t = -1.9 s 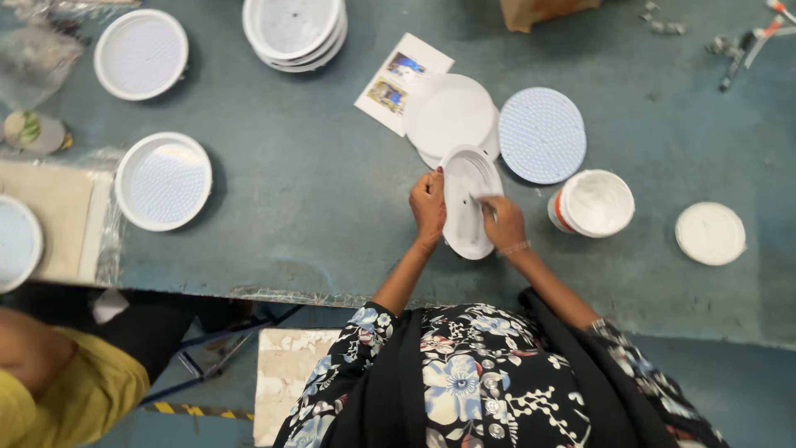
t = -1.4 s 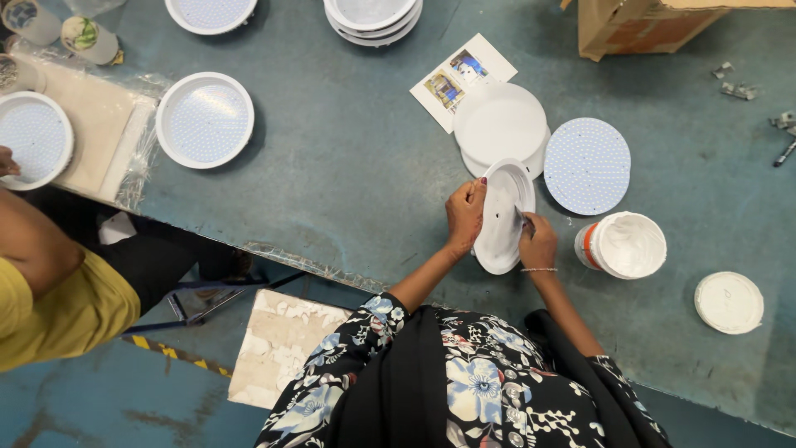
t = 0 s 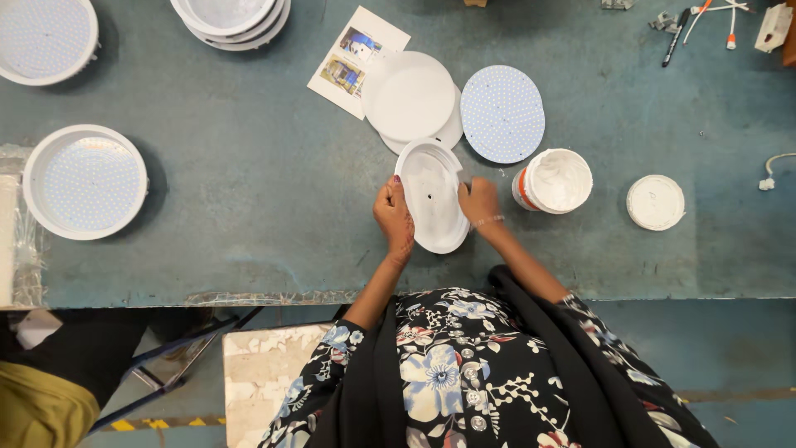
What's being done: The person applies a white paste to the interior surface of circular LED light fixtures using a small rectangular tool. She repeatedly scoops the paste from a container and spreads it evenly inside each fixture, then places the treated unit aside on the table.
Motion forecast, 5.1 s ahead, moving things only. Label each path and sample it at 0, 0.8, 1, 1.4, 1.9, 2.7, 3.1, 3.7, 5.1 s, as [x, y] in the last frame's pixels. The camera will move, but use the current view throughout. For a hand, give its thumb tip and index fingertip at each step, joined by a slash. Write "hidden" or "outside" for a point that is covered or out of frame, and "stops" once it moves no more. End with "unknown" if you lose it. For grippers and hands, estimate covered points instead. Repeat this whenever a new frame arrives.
small rectangular metal scraper: [464, 180] [514, 180] [578, 170] [571, 187] [549, 200] [560, 193] [588, 190] [573, 151] [507, 114]
round LED board: [502, 113] [502, 113] [502, 113] [504, 127] [493, 105] [448, 172] [479, 191] [504, 199] [470, 162]
left hand: [396, 179]/[404, 195] [364, 201]/[363, 208] [385, 181]/[374, 175] [494, 169]/[507, 138] [467, 131]/[473, 119] [398, 168]/[416, 167] [428, 169]/[449, 172] [450, 167]/[480, 171] [421, 160]/[473, 147]
right hand: [459, 185]/[467, 191] [517, 187]/[520, 185] [575, 178]/[571, 181] [569, 197]/[573, 185] [547, 212]/[550, 197] [559, 194]/[575, 185] [585, 194]/[592, 184] [580, 160]/[579, 143] [514, 137]/[509, 109]

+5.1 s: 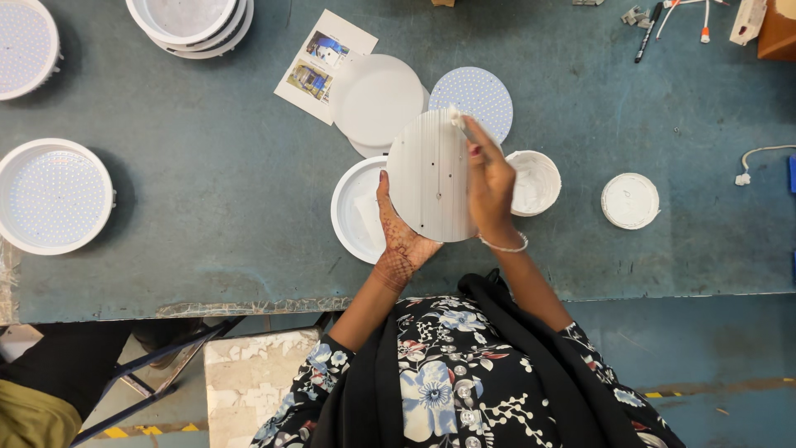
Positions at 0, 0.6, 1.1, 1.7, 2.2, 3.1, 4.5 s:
small rectangular metal scraper: [465, 128] [438, 170] [481, 136] [485, 136] [474, 143] [466, 147] [471, 176]
left hand: [380, 174]/[435, 160] [380, 171]/[425, 158] [413, 181]/[428, 175] [419, 173]/[437, 168] [421, 170]/[440, 171] [405, 154]/[445, 155] [374, 132]/[431, 133]
right hand: [472, 152]/[467, 123] [458, 195]/[444, 169] [465, 142]/[468, 140] [470, 138]/[477, 139] [453, 148]/[458, 134] [458, 152]/[453, 134] [479, 183]/[467, 164]

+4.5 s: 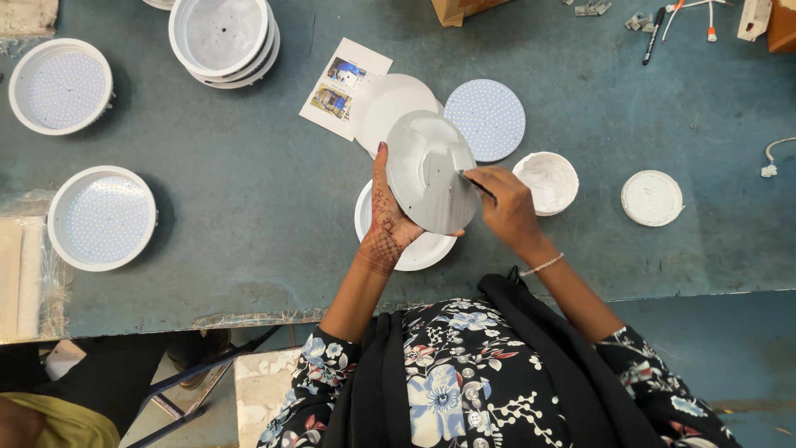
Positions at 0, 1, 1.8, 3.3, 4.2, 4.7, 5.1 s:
small rectangular metal scraper: [475, 183] [454, 164] [464, 117] [417, 182] [452, 137] [433, 145] [437, 200]
round LED board: [432, 172] [405, 130] [388, 122] [405, 141] [407, 141] [407, 142] [407, 152]
left hand: [379, 147]/[434, 144] [368, 150]/[401, 119] [374, 155]/[392, 120] [368, 163]/[402, 143] [355, 163]/[392, 136] [355, 162]/[394, 134] [349, 158]/[391, 129]
right hand: [484, 189]/[470, 171] [442, 170]/[447, 162] [450, 127]/[456, 117] [428, 183]/[414, 169] [453, 143]/[444, 128] [444, 150]/[430, 136] [447, 199]/[433, 183]

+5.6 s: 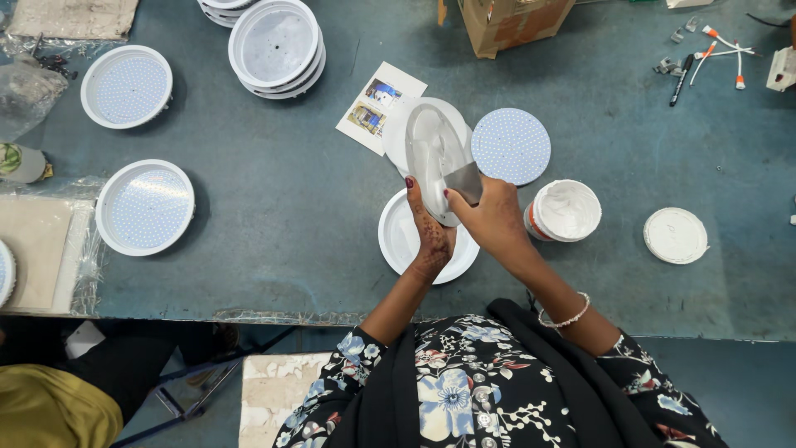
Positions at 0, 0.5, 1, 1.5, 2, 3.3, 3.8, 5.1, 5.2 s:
small rectangular metal scraper: [461, 182] [439, 187] [484, 138] [483, 174] [488, 152] [457, 129] [478, 204] [464, 233] [477, 236]
round LED board: [437, 164] [453, 174] [462, 187] [454, 186] [455, 187] [443, 177] [431, 178] [441, 189] [440, 190]
left hand: [407, 183]/[434, 164] [415, 179]/[449, 168] [419, 179]/[463, 173] [405, 176]/[449, 167] [396, 175]/[443, 166] [383, 177]/[418, 152] [373, 177]/[412, 153] [383, 172]/[435, 158] [382, 173]/[435, 160]
right hand: [450, 192]/[462, 178] [449, 191]/[436, 173] [479, 144]/[471, 129] [483, 180]/[471, 164] [489, 154]/[475, 141] [458, 137]/[452, 127] [476, 205]/[462, 191] [471, 234]/[445, 225] [487, 235]/[456, 229]

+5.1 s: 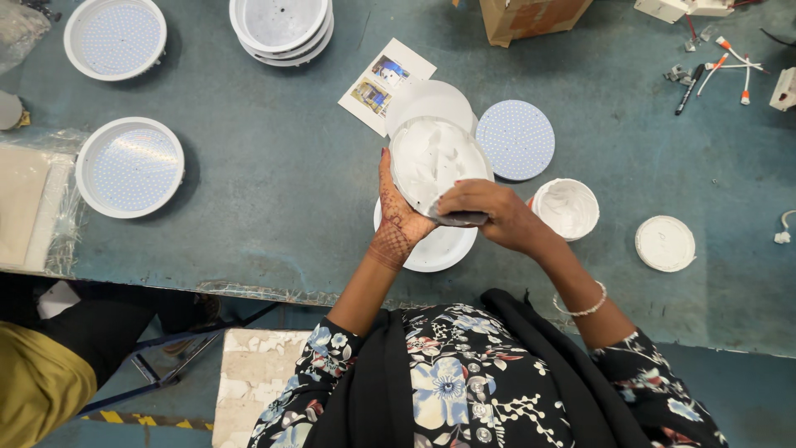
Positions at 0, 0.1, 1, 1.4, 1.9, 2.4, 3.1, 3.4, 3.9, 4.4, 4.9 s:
round white light housing: [429, 239] [429, 239] [429, 239] [429, 239] [429, 239] [429, 239] [429, 239] [407, 233] [299, 194] [213, 173] [220, 189]
small rectangular metal scraper: [460, 218] [473, 221] [486, 183] [485, 206] [445, 205] [541, 148] [553, 155] [560, 147] [548, 144] [553, 138] [572, 148]
round LED board: [440, 171] [439, 172] hidden hidden [427, 167] [394, 181] [419, 220] [420, 218] [311, 190] [223, 173] [221, 190]
round white light housing: [279, 14] [279, 14] [279, 14] [279, 14] [279, 14] [279, 14] [279, 14] [279, 14] [279, 14] [279, 14] [268, 27]
stack of white light housings: [286, 35] [286, 35] [286, 35] [286, 35] [286, 35] [286, 35] [286, 35] [286, 35] [286, 35] [286, 35] [248, 45]
right hand: [468, 219]/[443, 208] [483, 222]/[453, 213] [486, 188]/[473, 173] [495, 211]/[479, 194] [461, 231]/[442, 206] [541, 157]/[537, 152] [558, 156]/[553, 150] [564, 150]/[558, 143] [549, 146]/[545, 142] [556, 138]/[556, 133] [561, 129]/[560, 123]

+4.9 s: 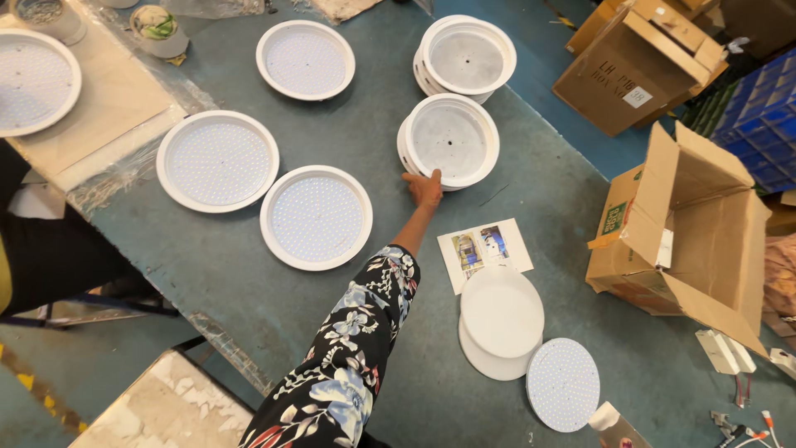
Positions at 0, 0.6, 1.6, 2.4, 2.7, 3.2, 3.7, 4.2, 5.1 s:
small rectangular metal scraper: [617, 427] [626, 429] outside outside outside outside outside [427, 381] [453, 383]
round white light housing: [453, 141] [458, 187] [434, 197] [459, 438] [450, 431] [463, 447] [463, 445] [448, 429] [502, 444]
stack of white light housings: [443, 151] [451, 207] [467, 310] stops
left hand: [440, 165]/[413, 171] [442, 208]/[416, 209] [428, 213]/[405, 214] [379, 418]/[383, 377] [383, 412]/[380, 381] [407, 388]/[390, 386] [406, 383]/[403, 357] [393, 367]/[393, 351] [440, 391]/[437, 369]
right hand: [619, 404]/[616, 395] [627, 423]/[623, 408] outside outside outside outside outside [428, 410]/[429, 385] [447, 380]/[441, 380]

